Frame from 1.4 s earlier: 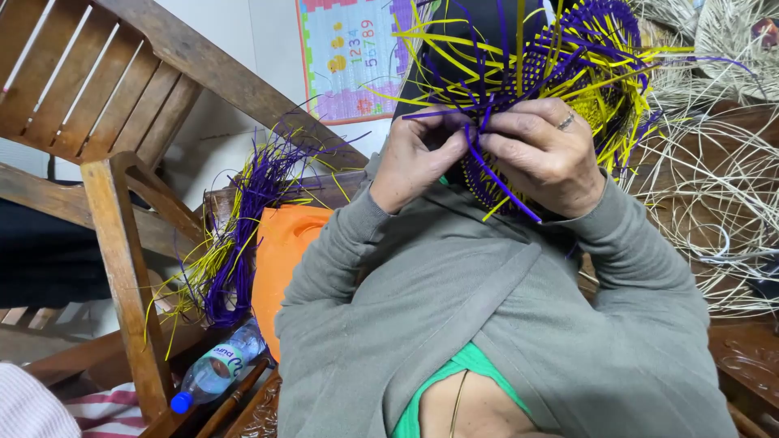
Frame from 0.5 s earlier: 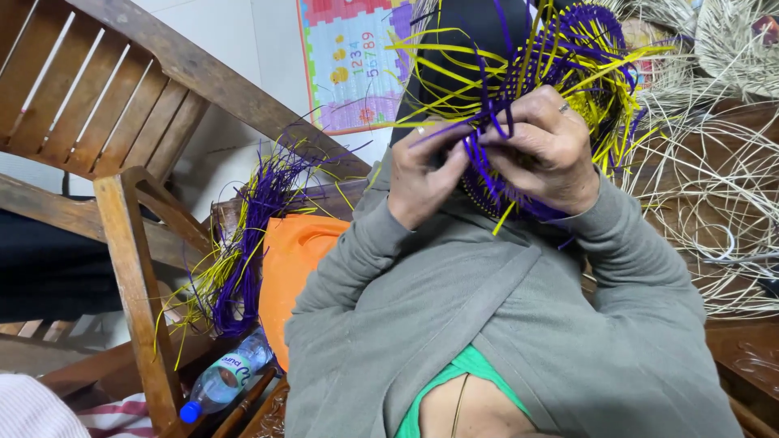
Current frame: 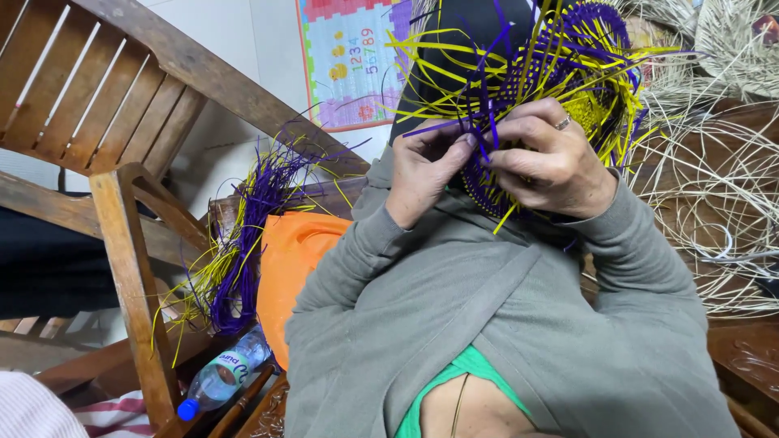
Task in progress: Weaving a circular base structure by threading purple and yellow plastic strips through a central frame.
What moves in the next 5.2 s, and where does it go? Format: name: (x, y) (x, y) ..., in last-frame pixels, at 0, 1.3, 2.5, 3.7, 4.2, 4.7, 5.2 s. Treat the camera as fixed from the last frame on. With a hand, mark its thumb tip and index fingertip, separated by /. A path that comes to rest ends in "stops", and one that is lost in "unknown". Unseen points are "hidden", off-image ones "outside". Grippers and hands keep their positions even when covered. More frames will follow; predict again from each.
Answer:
purple and yellow woven basket: (554, 97) (556, 98) (570, 98) (508, 125) (526, 123) (554, 115) (533, 121)
long yellow plastic strip: hidden hidden hidden (377, 145) (390, 142) (338, 158) (373, 182)
left hand: (472, 139)/(469, 130) (470, 143)/(473, 130) (470, 130)/(469, 123) (343, 250)/(338, 241) (346, 195)/(344, 202) (322, 148)/(320, 144) (378, 179)/(380, 172)
right hand: (488, 156)/(488, 160) (487, 133)/(480, 123) (473, 197)/(458, 180) (449, 183)/(449, 167) (454, 186)/(454, 171) (451, 220)/(447, 171) (438, 188)/(427, 168)

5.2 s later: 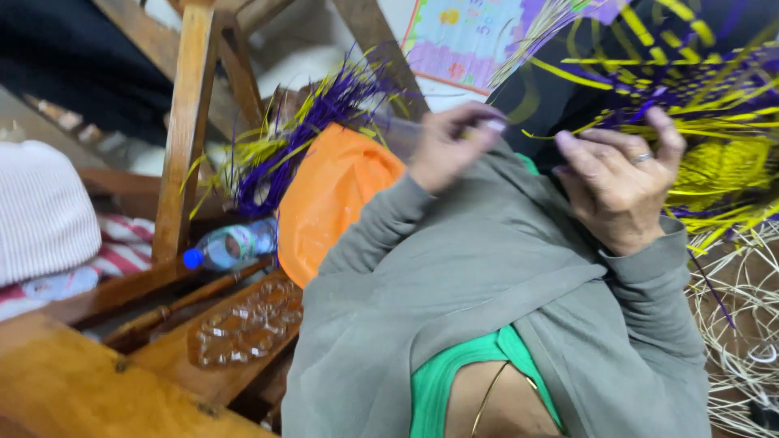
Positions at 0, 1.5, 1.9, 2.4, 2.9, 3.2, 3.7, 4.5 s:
purple and yellow woven basket: (712, 136) (725, 131) (738, 133) (730, 136) (738, 135) (733, 136) (737, 140) (759, 142)
long yellow plastic strip: (523, 119) (571, 100) (591, 113) (578, 153) (510, 135) (504, 122) (574, 63) (755, 128)
left hand: (499, 127)/(505, 121) (535, 148)/(538, 140) (564, 132)/(570, 126) (513, 169)/(517, 172) (305, 110)/(309, 119) (321, 92)/(328, 97) (407, 107)/(411, 105) (651, 166)/(661, 167)
right hand: (558, 162)/(561, 137) (555, 157)/(560, 164) (560, 160)/(560, 172) (565, 160)/(570, 163) (578, 165)/(582, 166) (596, 164)/(593, 170) (604, 176)/(643, 174) (641, 174)/(650, 166)

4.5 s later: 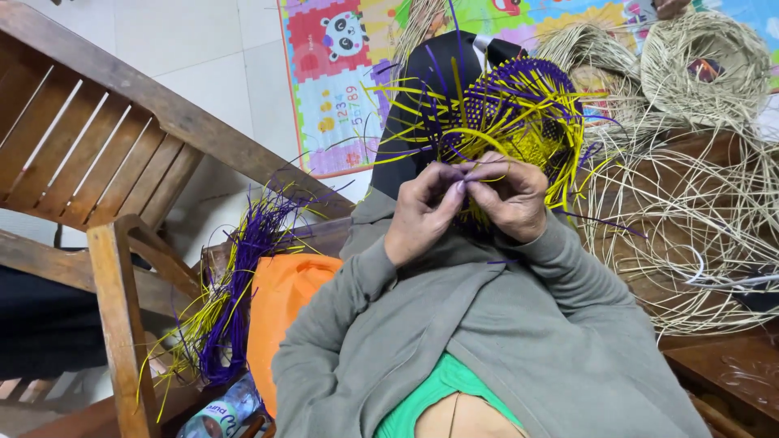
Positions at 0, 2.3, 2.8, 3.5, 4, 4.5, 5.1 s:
left hand: (462, 180)/(469, 176) (477, 178)/(478, 176) (481, 188)/(474, 191) (444, 175)/(424, 166) (428, 167)/(431, 176) (446, 161)/(436, 181) (440, 167)/(437, 178)
right hand: (464, 186)/(466, 178) (625, 273)/(625, 281) (485, 175)/(472, 171) (483, 181)/(481, 177) (485, 178)/(483, 175) (462, 181)/(469, 185) (466, 189)/(468, 194)

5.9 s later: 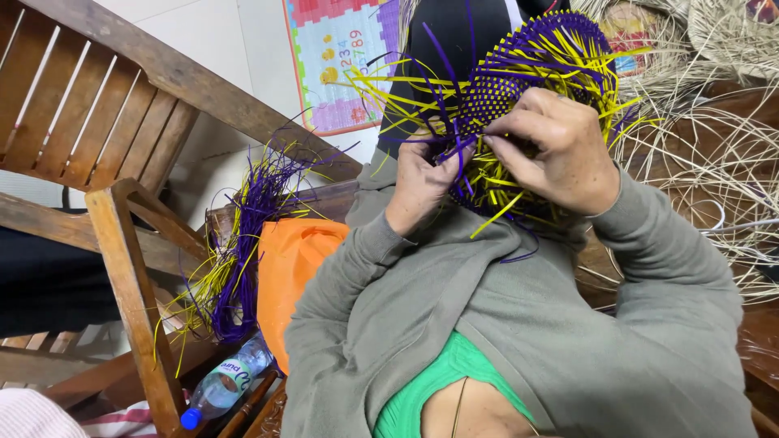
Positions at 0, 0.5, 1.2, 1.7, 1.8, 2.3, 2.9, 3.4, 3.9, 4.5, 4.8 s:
left hand: (477, 134)/(470, 123) (475, 134)/(477, 124) (478, 132)/(482, 130) (478, 133)/(483, 132) (479, 134)/(484, 129) (479, 137)/(482, 130) (480, 138)/(487, 135) (482, 139)/(484, 132) (480, 140)/(478, 139) (482, 137)/(483, 127) (481, 137)/(482, 127)
right hand: (491, 134)/(491, 129) (494, 129)/(496, 128) (508, 124)/(512, 131) (502, 125)/(510, 132) (503, 125)/(511, 130) (500, 121)/(511, 128) (510, 122)/(506, 123) (499, 127)/(514, 130) (494, 124)/(504, 117) (483, 122)/(499, 126) (482, 126)/(497, 121)

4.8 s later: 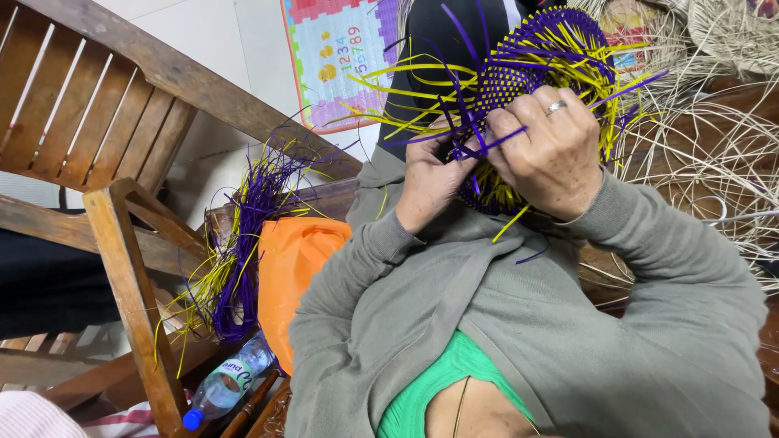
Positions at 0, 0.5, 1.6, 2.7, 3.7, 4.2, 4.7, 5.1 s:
right hand: (484, 126)/(499, 120) (501, 135)/(495, 127) (487, 188)/(468, 190) (500, 129)/(501, 130) (503, 132)/(509, 137) (501, 132)/(508, 139) (508, 130)/(506, 127) (508, 129)/(502, 122)

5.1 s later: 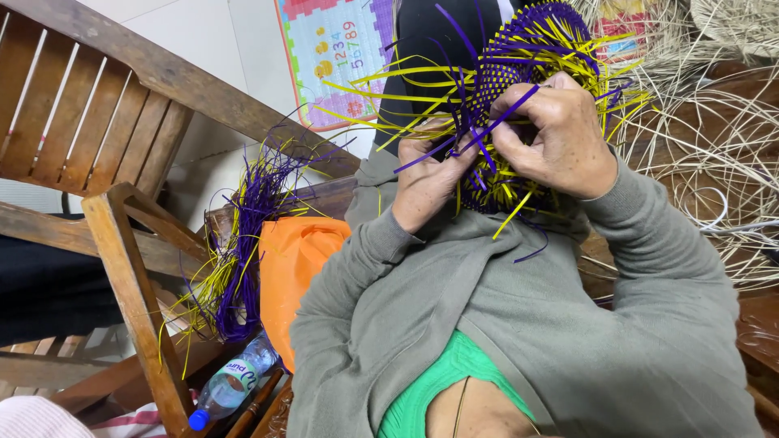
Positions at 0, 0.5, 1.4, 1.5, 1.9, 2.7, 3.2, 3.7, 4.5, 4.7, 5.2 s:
left hand: (478, 135)/(480, 126) (473, 133)/(473, 121) (470, 125)/(474, 117) (470, 126)/(475, 120) (471, 130)/(475, 121) (473, 129)/(474, 135) (464, 129)/(467, 121) (501, 237)/(507, 221) (468, 121)/(457, 122) (460, 125)/(451, 124) (405, 168)/(400, 172)
right hand: (502, 125)/(496, 118) (490, 121)/(495, 119) (493, 118)/(496, 112) (495, 116)/(497, 110) (492, 117)/(496, 113) (491, 125)/(496, 114) (480, 120)/(487, 109) (475, 125)/(490, 107) (481, 124)/(493, 113) (477, 128)/(492, 113) (474, 130)/(491, 108)

